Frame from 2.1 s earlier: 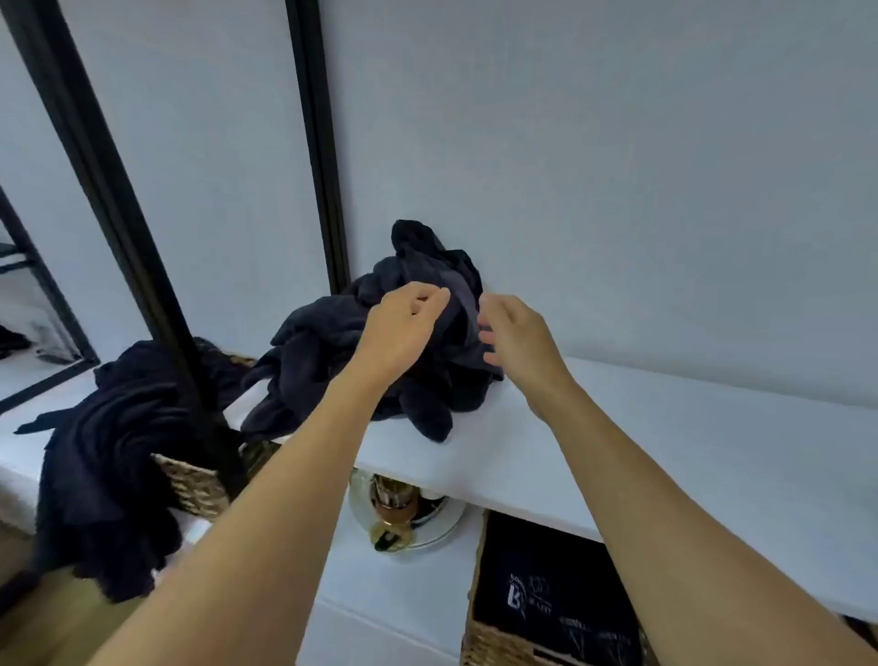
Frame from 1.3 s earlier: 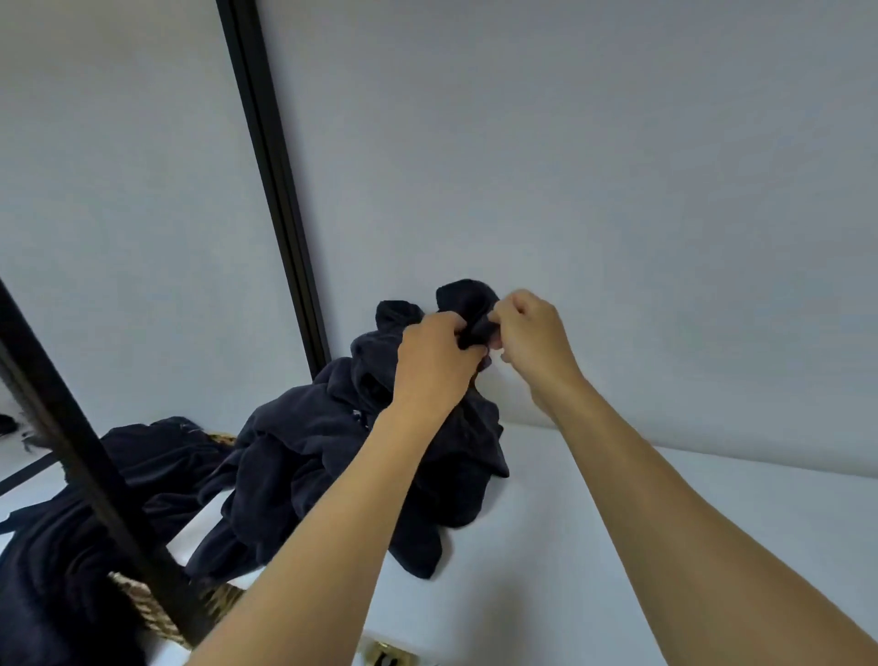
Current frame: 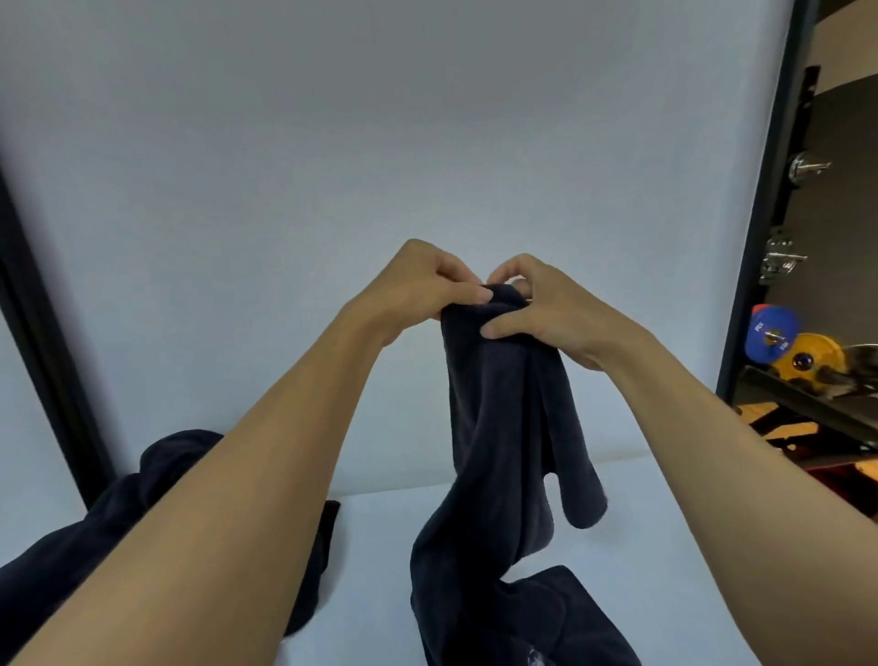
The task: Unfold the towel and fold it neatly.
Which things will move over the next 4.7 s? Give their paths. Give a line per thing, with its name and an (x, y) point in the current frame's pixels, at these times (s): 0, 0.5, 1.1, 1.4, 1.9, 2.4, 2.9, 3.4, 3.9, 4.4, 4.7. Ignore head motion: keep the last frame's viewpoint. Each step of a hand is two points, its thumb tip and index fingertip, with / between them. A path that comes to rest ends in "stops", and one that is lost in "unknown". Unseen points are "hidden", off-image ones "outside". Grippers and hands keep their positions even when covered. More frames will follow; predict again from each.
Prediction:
dark navy towel: (494, 481) (498, 468) (472, 479) (459, 430) (471, 190) (522, 624) (490, 636) (482, 594) (480, 594) outside (493, 660)
left hand: (488, 297)/(481, 297) (388, 302)/(400, 283) (358, 333)/(354, 339) (354, 273)/(354, 273) outside (77, 388)/(58, 395) (337, 515)/(336, 530) (395, 502)/(385, 485) outside outside (365, 554)/(373, 527)
right hand: (483, 331)/(486, 290) (566, 380)/(564, 372) (599, 384)/(606, 395) (562, 266)/(554, 272) outside outside (594, 468)/(588, 474) (543, 491)/(535, 467) outside/(572, 659) outside (557, 509)/(545, 497)

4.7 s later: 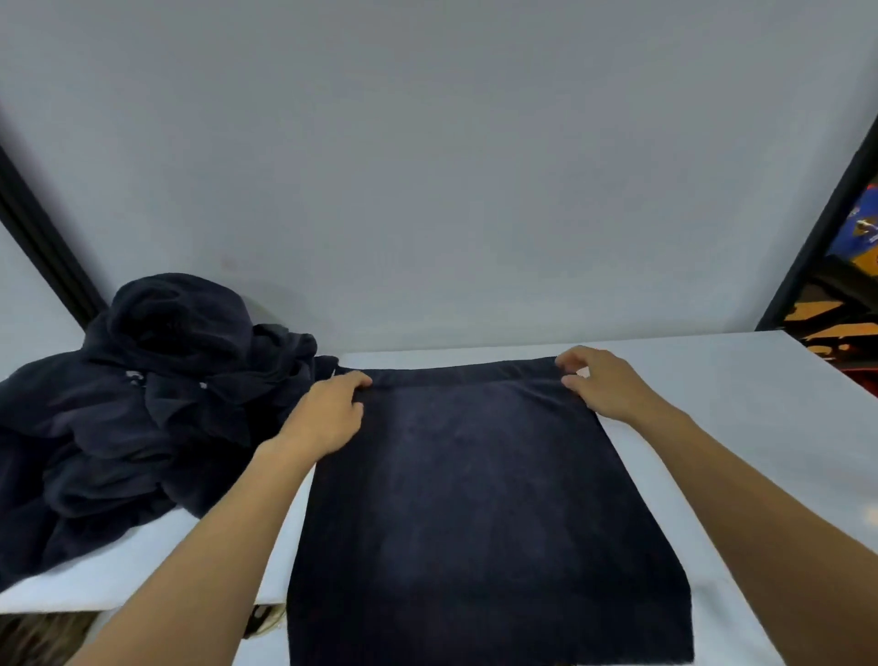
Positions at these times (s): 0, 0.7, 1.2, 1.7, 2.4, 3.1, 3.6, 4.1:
dark navy towel: (477, 508) (478, 474) (479, 475) (476, 438) (494, 428) (485, 442) (477, 442) (527, 452)
left hand: (357, 406)/(367, 382) (355, 370)/(346, 370) (355, 382)/(349, 386) (353, 279)/(351, 267) (328, 417)/(330, 394) (363, 392)/(360, 389) (407, 426)/(387, 393) (447, 355)/(450, 331)
right hand: (566, 380)/(555, 368) (552, 356)/(563, 361) (550, 367)/(559, 361) (573, 275)/(583, 263) (703, 381)/(729, 372) (588, 378)/(588, 371) (534, 389)/(536, 374) (602, 446)/(610, 430)

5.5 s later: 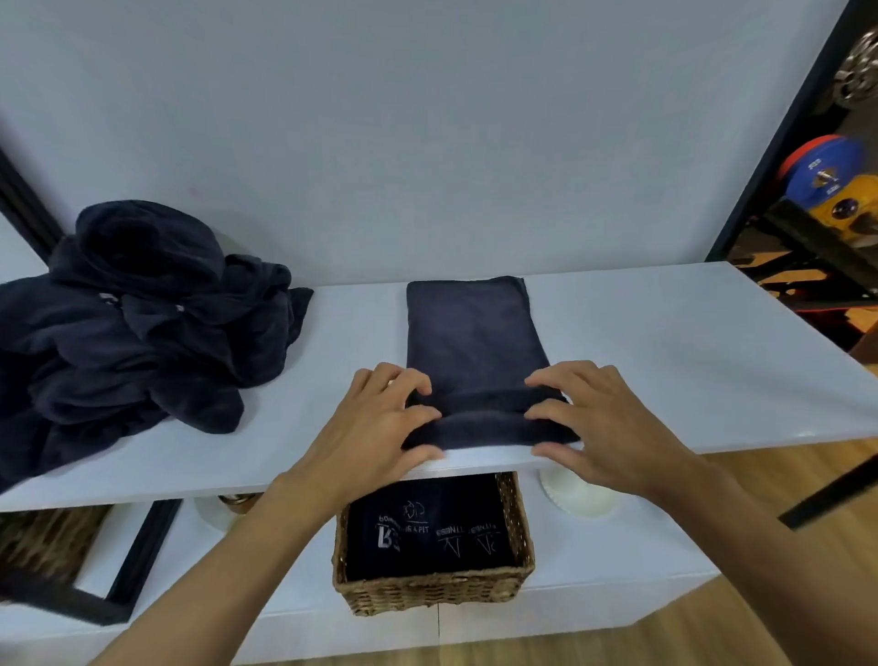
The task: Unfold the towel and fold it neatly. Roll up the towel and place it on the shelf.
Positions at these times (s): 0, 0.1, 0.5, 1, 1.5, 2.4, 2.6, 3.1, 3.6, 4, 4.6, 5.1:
dark navy towel: (476, 364) (478, 363) (477, 350) (475, 335) (477, 329) (473, 305) (467, 302) (461, 280) (530, 284) (718, 263) (728, 271) (767, 245)
left hand: (444, 450)/(431, 420) (442, 440)/(437, 420) (430, 373)/(441, 375) (429, 349)/(441, 334) (428, 382)/(427, 347) (435, 297)/(432, 302) (433, 287)/(426, 296) (442, 275)/(435, 279) (525, 268)/(510, 245) (717, 250)/(707, 229) (724, 258)/(715, 242) (676, 238)/(685, 228)
right hand: (536, 452)/(535, 427) (533, 438)/(529, 422) (529, 369)/(522, 370) (525, 340)/(525, 338) (520, 356)/(514, 337) (512, 293)/(507, 285) (500, 325)/(496, 290) (481, 290)/(479, 258) (539, 279)/(542, 279) (720, 257)/(722, 265) (734, 263)/(740, 278) (680, 208)/(674, 196)

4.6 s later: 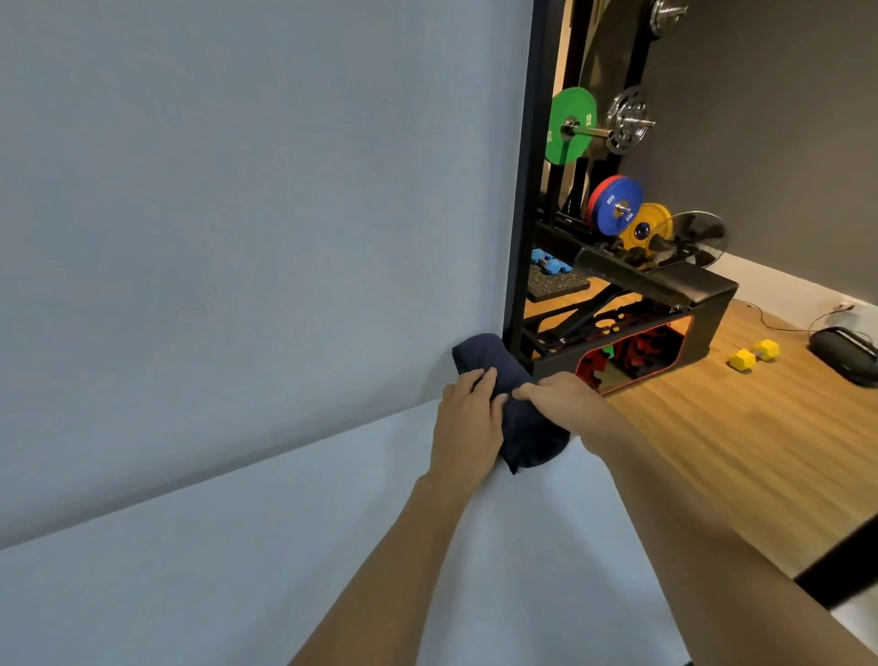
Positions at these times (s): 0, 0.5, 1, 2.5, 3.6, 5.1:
left hand: (499, 392)/(491, 366) (419, 404)/(431, 383) outside unknown
right hand: (514, 391)/(527, 404) (410, 368)/(407, 346) outside unknown

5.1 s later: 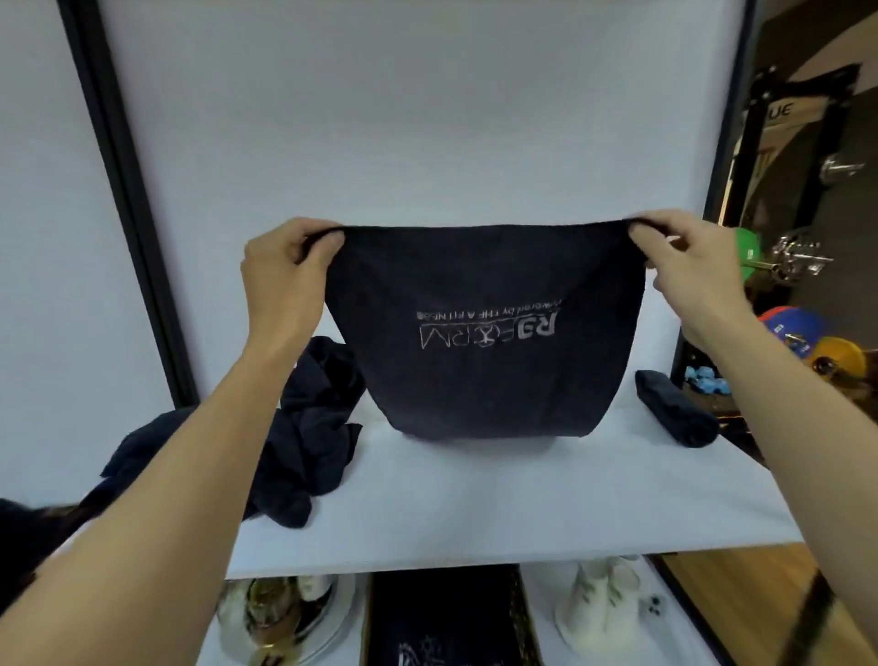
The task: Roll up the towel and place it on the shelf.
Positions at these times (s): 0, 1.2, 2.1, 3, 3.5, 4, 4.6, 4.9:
dark navy towel: (487, 330) (485, 456) (488, 514) (484, 481) (484, 483) (482, 499) (475, 389) (483, 292)
left hand: (336, 234)/(347, 226) (450, 481)/(439, 465) (414, 453)/(408, 433) (410, 430)/(403, 429) (414, 440)/(406, 439) (396, 439)/(390, 433) (393, 305)/(393, 301) (385, 240)/(384, 232)
right hand: (637, 221)/(625, 210) (518, 476)/(518, 464) (563, 450)/(576, 450) (543, 419)/(548, 423) (543, 426)/(552, 429) (527, 420)/(533, 418) (546, 294)/(553, 293) (583, 228)/(591, 225)

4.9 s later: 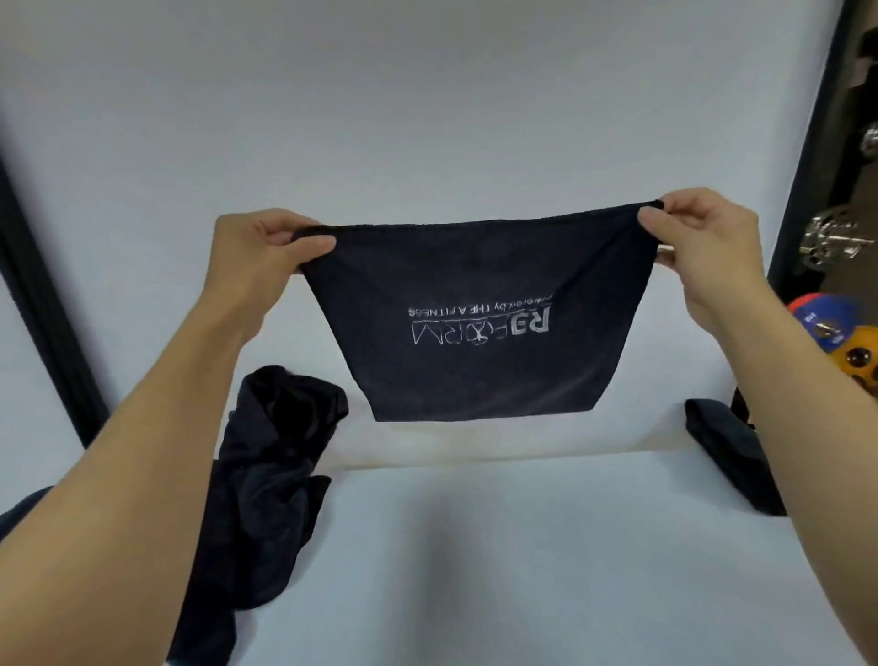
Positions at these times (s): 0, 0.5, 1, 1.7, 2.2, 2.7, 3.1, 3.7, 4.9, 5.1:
dark navy towel: (483, 319) outside (500, 581) (493, 587) (485, 602) (465, 615) (459, 608) (459, 582) (460, 564) (456, 557)
left hand: (330, 240)/(328, 229) outside (371, 506)/(371, 498) outside/(430, 611) outside/(502, 655) outside outside/(435, 646) (416, 654)/(422, 646) (410, 578)/(420, 566) (412, 571)/(416, 564)
right hand: (639, 215)/(654, 210) outside (621, 502)/(628, 500) (541, 527)/(552, 512) (566, 623)/(579, 577) outside (549, 656)/(531, 646) (527, 633)/(511, 626) (500, 570)/(498, 564) (497, 587)/(494, 572)

